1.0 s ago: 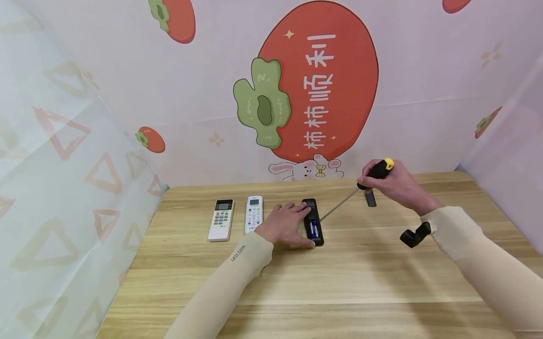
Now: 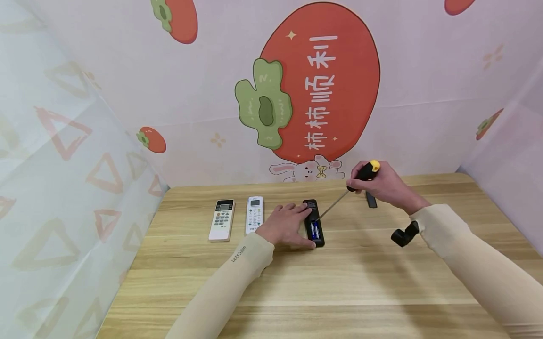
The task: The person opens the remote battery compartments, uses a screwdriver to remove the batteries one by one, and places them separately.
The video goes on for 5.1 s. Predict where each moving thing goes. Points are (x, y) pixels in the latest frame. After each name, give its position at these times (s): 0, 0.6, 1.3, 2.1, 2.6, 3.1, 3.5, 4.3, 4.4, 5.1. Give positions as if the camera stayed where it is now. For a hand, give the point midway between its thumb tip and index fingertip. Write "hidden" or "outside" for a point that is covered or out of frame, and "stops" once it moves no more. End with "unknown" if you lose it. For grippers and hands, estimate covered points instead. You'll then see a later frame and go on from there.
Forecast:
black and yellow screwdriver: (349, 190) (340, 191) (321, 189) (319, 184) (322, 186) (324, 184) (328, 183) (327, 177) stops
right hand: (346, 183) (336, 187) (316, 187) (307, 176) (312, 174) (314, 171) (320, 171) (321, 160) (320, 159) (326, 159)

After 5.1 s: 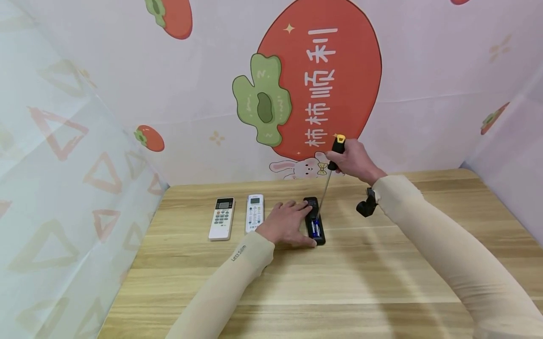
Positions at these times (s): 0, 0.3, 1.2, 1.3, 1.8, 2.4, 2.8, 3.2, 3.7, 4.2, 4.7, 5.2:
black and yellow screwdriver: (330, 172) (331, 169) (341, 174) (343, 176) (346, 176) (348, 176) (348, 176) (346, 178) (339, 186) (334, 191) (331, 195) (328, 196)
blue battery: (317, 229) (316, 228) (322, 233) (322, 234) (365, 242) stops
right hand: (326, 156) (326, 154) (335, 157) (335, 159) (337, 157) (339, 156) (339, 156) (338, 160) (334, 170) (328, 175) (324, 181) (320, 186)

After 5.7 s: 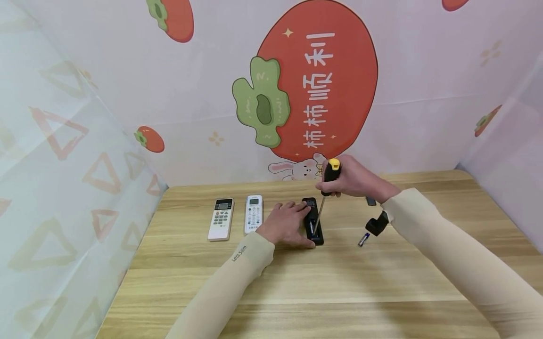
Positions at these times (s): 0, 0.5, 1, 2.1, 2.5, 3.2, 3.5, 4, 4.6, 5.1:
black and yellow screwdriver: (325, 196) (328, 203) (323, 196) (325, 193) (323, 196) (315, 201) (317, 213) (320, 225) (323, 214) (333, 218)
right hand: (317, 187) (320, 200) (317, 189) (316, 182) (316, 187) (307, 198) (309, 213) (307, 227) (313, 218) (323, 225)

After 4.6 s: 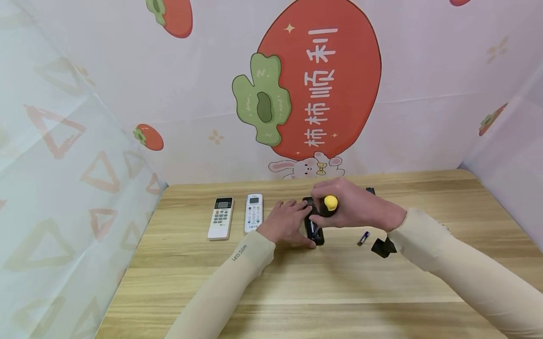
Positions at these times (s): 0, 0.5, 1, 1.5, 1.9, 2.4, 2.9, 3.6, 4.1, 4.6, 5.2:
black and yellow screwdriver: (324, 215) (335, 219) (342, 216) (344, 210) (345, 218) (343, 223) (340, 227) (340, 228) (339, 228) (339, 224) (341, 219)
right hand: (315, 218) (325, 226) (335, 221) (337, 214) (338, 223) (334, 231) (333, 236) (332, 239) (331, 239) (331, 234) (334, 229)

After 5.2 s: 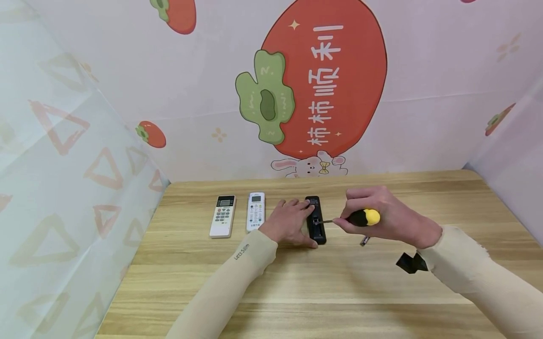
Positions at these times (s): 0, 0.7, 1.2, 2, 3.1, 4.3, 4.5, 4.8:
black and yellow screwdriver: (344, 219) (348, 215) (345, 216) (337, 219) (324, 219) (317, 209) stops
blue battery: (316, 222) (318, 219) (317, 226) (317, 227) hidden (319, 229) (318, 229) (358, 252)
right hand: (337, 230) (343, 225) (341, 225) (330, 227) (317, 230) (305, 214) stops

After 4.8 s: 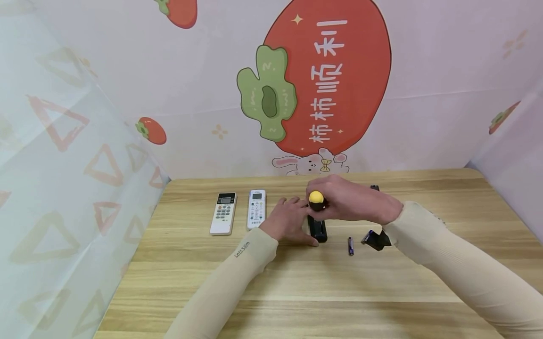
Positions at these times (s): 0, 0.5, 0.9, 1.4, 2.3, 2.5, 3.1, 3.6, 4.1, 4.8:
black and yellow screwdriver: (317, 207) (321, 206) (331, 206) (364, 193) (406, 217) (412, 224) (419, 234) (419, 239) stops
right hand: (307, 213) (310, 211) (322, 207) (354, 190) (389, 210) (397, 217) (400, 226) (401, 230) (401, 230) (374, 213)

